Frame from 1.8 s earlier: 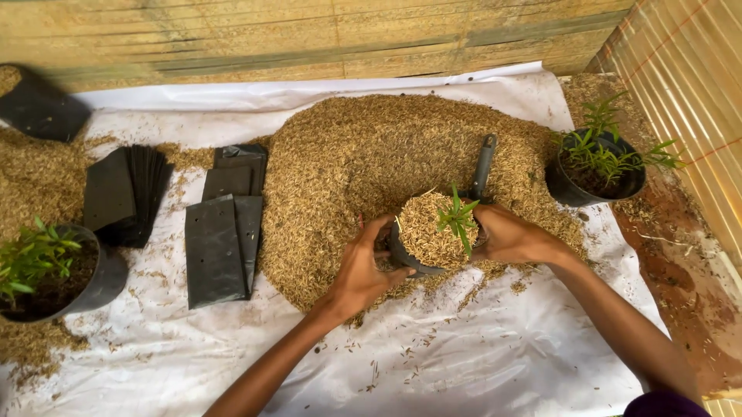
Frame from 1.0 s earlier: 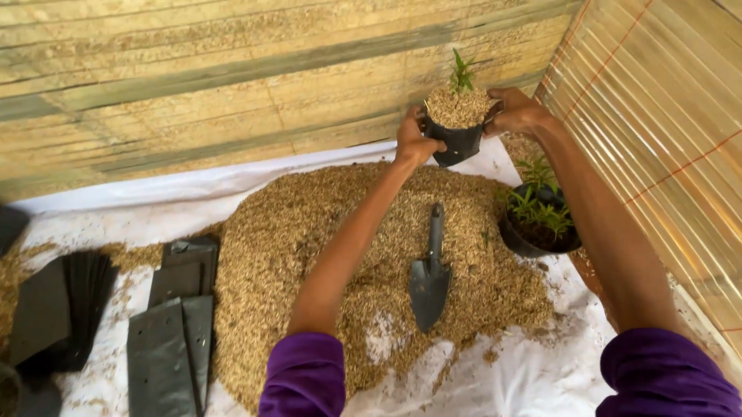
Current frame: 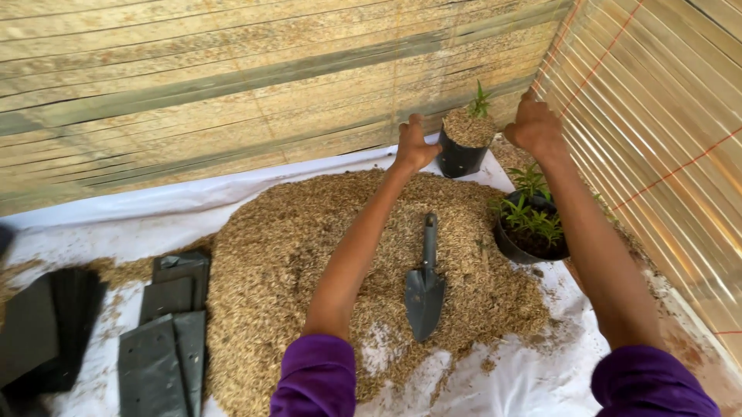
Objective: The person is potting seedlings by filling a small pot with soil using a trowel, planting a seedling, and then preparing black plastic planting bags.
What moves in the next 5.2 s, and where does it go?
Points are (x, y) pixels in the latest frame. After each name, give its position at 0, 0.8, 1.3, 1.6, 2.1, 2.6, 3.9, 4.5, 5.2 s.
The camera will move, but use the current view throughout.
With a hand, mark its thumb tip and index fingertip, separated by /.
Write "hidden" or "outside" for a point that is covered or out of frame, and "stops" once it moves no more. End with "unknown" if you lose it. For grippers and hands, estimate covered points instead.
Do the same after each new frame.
empty black plastic planting bag: (152, 371) (152, 371) (87, 402) outside (291, 372) (332, 291) (294, 341) (308, 390) (308, 362)
left hand: (439, 145)/(420, 116) (190, 373)/(165, 350) outside outside (288, 316)/(287, 318) (323, 232)/(317, 237) (283, 284)/(283, 291) (306, 314)/(310, 313) (302, 335)/(300, 295)
right hand: (507, 131)/(528, 99) (334, 265)/(329, 237) (292, 313)/(273, 286) (292, 328)/(271, 298) (310, 393)/(297, 346) outside outside (336, 375)/(322, 336) (356, 323)/(341, 302)

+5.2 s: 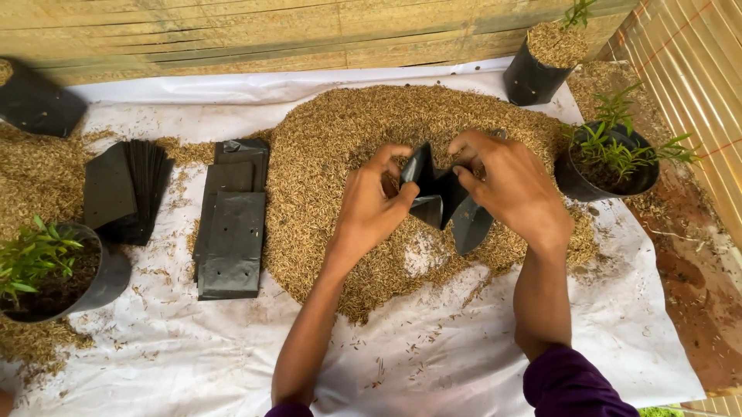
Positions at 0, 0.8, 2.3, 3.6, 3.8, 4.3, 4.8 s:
empty black plastic planting bag: (430, 189) (432, 191) (426, 167) (423, 171) (424, 171) (422, 174) (415, 164)
dark gray garden trowel: (473, 211) (473, 211) (476, 180) (472, 157) (469, 200) (469, 178) (458, 170)
left hand: (409, 186)/(410, 153) (414, 185)/(416, 156) (392, 173)/(396, 141) (387, 171)/(391, 140) (387, 173)/(391, 140) (385, 172)/(388, 140) (373, 164)/(374, 130)
right hand: (466, 173)/(452, 156) (457, 176)/(443, 168) (468, 146)/(472, 149) (462, 138)/(468, 142) (460, 172)/(464, 175) (463, 155)/(464, 161) (452, 146)/(453, 151)

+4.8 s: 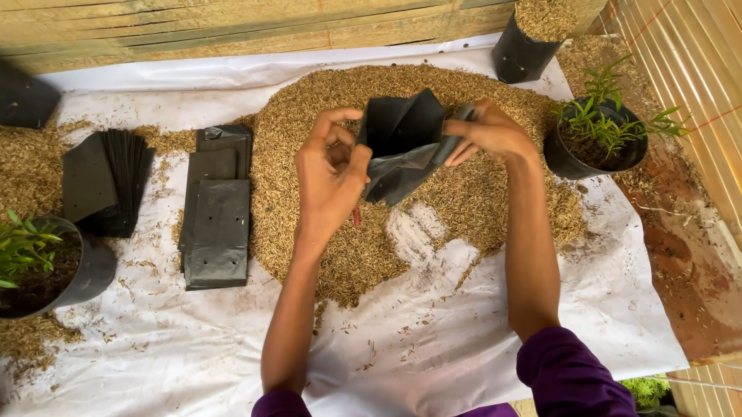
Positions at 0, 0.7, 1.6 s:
empty black plastic planting bag: (402, 146) (357, 118) (349, 124)
dark gray garden trowel: (445, 151) (423, 183) (423, 181)
left hand: (359, 147)/(359, 111) (309, 136)/(299, 107) (308, 142)/(297, 106)
right hand: (442, 128)/(442, 133) (435, 157)/(425, 156) (451, 162)/(435, 155)

